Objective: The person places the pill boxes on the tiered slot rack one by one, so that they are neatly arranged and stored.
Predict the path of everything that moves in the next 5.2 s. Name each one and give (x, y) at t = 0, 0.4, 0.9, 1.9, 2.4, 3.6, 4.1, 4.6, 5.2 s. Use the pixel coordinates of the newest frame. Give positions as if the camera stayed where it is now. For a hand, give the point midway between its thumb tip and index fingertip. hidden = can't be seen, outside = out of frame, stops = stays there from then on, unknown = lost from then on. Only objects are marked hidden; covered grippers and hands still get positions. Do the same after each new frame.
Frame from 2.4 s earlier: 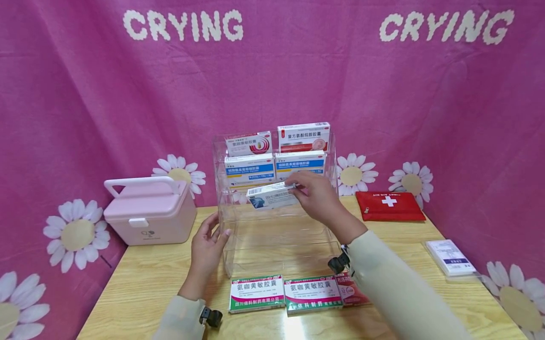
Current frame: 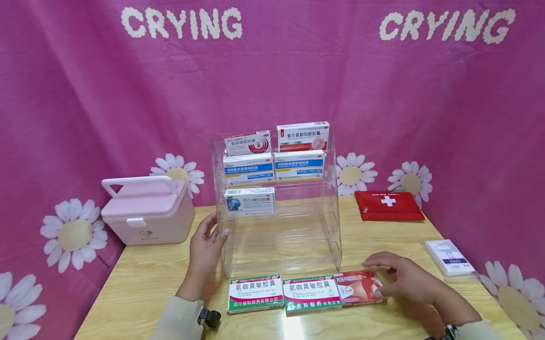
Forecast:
red pill box: (359, 287) (360, 288) (367, 290) (357, 254) (308, 193) (298, 197) stops
right hand: (367, 273) (371, 279) (376, 281) (373, 242) (330, 187) (314, 190) (315, 192) (323, 238) (332, 282)

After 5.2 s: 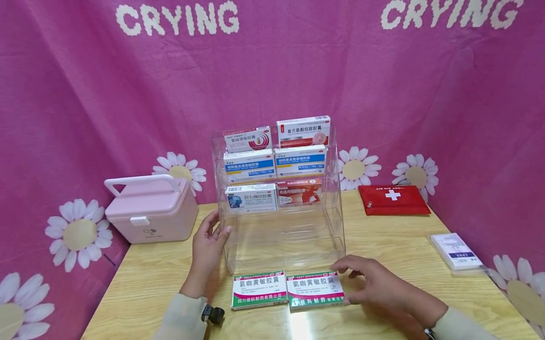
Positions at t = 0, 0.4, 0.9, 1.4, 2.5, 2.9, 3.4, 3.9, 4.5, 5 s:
green, white and magenta pill box: (315, 290) (315, 290) (315, 291) (320, 298) (311, 251) (291, 220) (272, 225) (258, 226) stops
right hand: (336, 277) (335, 282) (333, 287) (333, 291) (331, 248) (312, 221) (288, 218) (278, 220) (275, 219) (284, 258)

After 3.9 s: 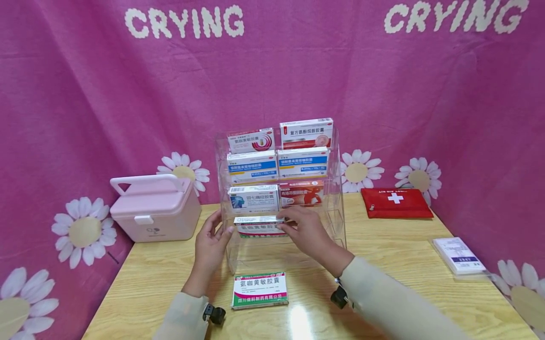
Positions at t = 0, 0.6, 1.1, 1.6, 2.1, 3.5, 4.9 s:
green, white and magenta pill box: (260, 290) (260, 290) (260, 290) (260, 290) (259, 289) (269, 299) (304, 235)
right hand: (280, 221) (277, 220) (285, 259) (284, 287) (283, 289) (287, 287) (326, 229)

